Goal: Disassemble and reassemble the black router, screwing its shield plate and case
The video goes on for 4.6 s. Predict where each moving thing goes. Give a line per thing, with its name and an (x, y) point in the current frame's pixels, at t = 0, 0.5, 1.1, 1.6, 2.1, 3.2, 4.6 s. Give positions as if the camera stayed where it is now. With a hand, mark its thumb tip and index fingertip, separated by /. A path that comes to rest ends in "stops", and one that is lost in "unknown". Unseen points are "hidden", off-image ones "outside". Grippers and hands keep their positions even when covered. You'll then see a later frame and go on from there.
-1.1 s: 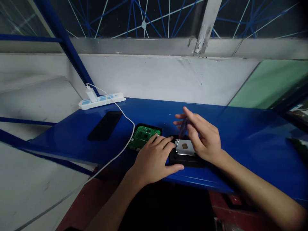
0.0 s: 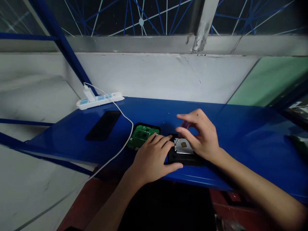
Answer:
purple and red screwdriver: (183, 128) (180, 127) (184, 126) (214, 99) (211, 116) hidden hidden
green circuit board: (142, 136) (142, 136) (142, 136) (142, 136) (142, 136) (151, 140) (174, 144)
black router case shell: (143, 137) (143, 137) (143, 137) (143, 137) (143, 137) (152, 141) (175, 144)
left hand: (181, 165)/(175, 148) (181, 166)/(174, 147) (180, 165)/(174, 148) (179, 165)/(173, 148) (184, 164)/(176, 146) (168, 169)/(166, 150) (171, 159)/(171, 128)
right hand: (178, 129)/(176, 115) (184, 125)/(177, 107) (179, 127)/(174, 112) (203, 104)/(206, 96) (207, 118)/(205, 114) (206, 117)/(208, 112) (199, 127)/(195, 117)

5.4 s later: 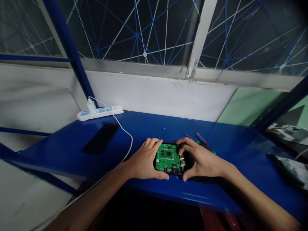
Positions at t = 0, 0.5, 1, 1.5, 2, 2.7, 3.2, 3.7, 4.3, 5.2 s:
green circuit board: (169, 159) (168, 158) (168, 157) (169, 156) (172, 152) (171, 146) (171, 146) (171, 148) (174, 145) (174, 137)
left hand: (166, 179)/(165, 141) (164, 180)/(164, 140) (162, 178)/(162, 139) (165, 180)/(161, 137) (162, 168)/(164, 130) (163, 159)/(164, 132) (163, 160)/(163, 132) (163, 161)/(161, 132) (162, 162)/(165, 131) (182, 158)/(174, 113)
right hand: (183, 181)/(181, 157) (182, 183)/(181, 157) (186, 167)/(177, 147) (186, 163)/(178, 140) (187, 160)/(183, 136) (179, 164)/(180, 130) (179, 163)/(182, 128) (180, 165)/(182, 130) (180, 165)/(183, 130) (177, 173)/(187, 126)

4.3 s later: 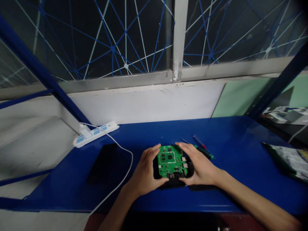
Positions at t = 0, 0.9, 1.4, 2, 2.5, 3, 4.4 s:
green circuit board: (172, 162) (170, 158) (172, 155) (171, 159) stops
left hand: (165, 177)/(161, 150) (180, 181)/(165, 136) (168, 172)/(159, 140) (167, 172)/(164, 145) (167, 172)/(163, 146) (167, 174)/(164, 147) (175, 175)/(164, 148)
right hand: (181, 178)/(178, 145) (180, 190)/(181, 141) (180, 174)/(185, 136) (181, 175)/(182, 140) (182, 174)/(178, 142) (183, 177)/(182, 142) (178, 173)/(183, 138)

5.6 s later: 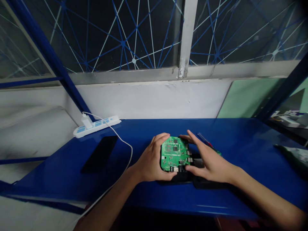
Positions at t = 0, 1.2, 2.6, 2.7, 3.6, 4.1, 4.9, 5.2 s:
green circuit board: (175, 154) (174, 163) (174, 168) (174, 168) (177, 179) stops
black router case shell: (175, 174) (175, 174) (173, 169) (173, 169) (177, 181) stops
black router cover with metal shield plate: (207, 175) (207, 175) (207, 175) (207, 175) (207, 175) (212, 176) (177, 152) (177, 156)
left hand: (174, 172)/(171, 136) (168, 188)/(164, 145) (169, 194)/(166, 156) (169, 193)/(166, 158) (170, 194)/(167, 160) (171, 193)/(167, 160) (169, 180)/(157, 144) (171, 179)/(163, 143)
right hand: (189, 167)/(189, 131) (192, 170)/(186, 132) (188, 172)/(178, 141) (188, 169)/(178, 140) (225, 187)/(207, 146) (228, 190)/(208, 151) (185, 171)/(182, 134) (185, 178)/(182, 140)

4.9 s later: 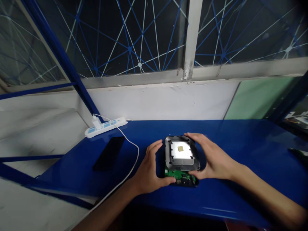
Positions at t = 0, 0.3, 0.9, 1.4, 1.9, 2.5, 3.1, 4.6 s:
black router cover with metal shield plate: (181, 153) (182, 157) (182, 153) (183, 153) (189, 153) (190, 151) (187, 155) (182, 166)
left hand: (174, 181)/(162, 145) (176, 179)/(168, 144) (174, 173)/(172, 141) (173, 173)/(178, 141) (186, 173)/(191, 137) (190, 178)/(176, 130) (179, 173)/(180, 137) (175, 191)/(175, 148)
right hand: (191, 172)/(187, 135) (190, 179)/(186, 141) (190, 173)/(186, 137) (190, 173)/(193, 134) (190, 178)/(199, 132) (190, 178)/(195, 128) (189, 175)/(191, 133) (191, 192)/(181, 141)

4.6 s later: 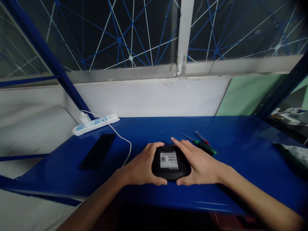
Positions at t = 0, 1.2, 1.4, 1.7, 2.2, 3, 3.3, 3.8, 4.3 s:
purple and red screwdriver: (202, 137) (202, 137) (202, 137) (202, 137) (202, 137) (202, 137) (202, 137) (204, 130) (206, 124)
left hand: (164, 187)/(166, 145) (167, 192)/(163, 146) (167, 191)/(163, 147) (165, 191)/(162, 148) (166, 187)/(163, 153) (164, 184)/(163, 155) (165, 183)/(164, 158) (168, 184)/(166, 157) (170, 185)/(166, 157)
right hand: (179, 187)/(172, 138) (179, 190)/(170, 142) (178, 191)/(170, 142) (177, 190)/(169, 144) (177, 194)/(169, 145) (173, 184)/(168, 148) (175, 162)/(172, 142) (197, 132)/(200, 128) (204, 125)/(204, 120)

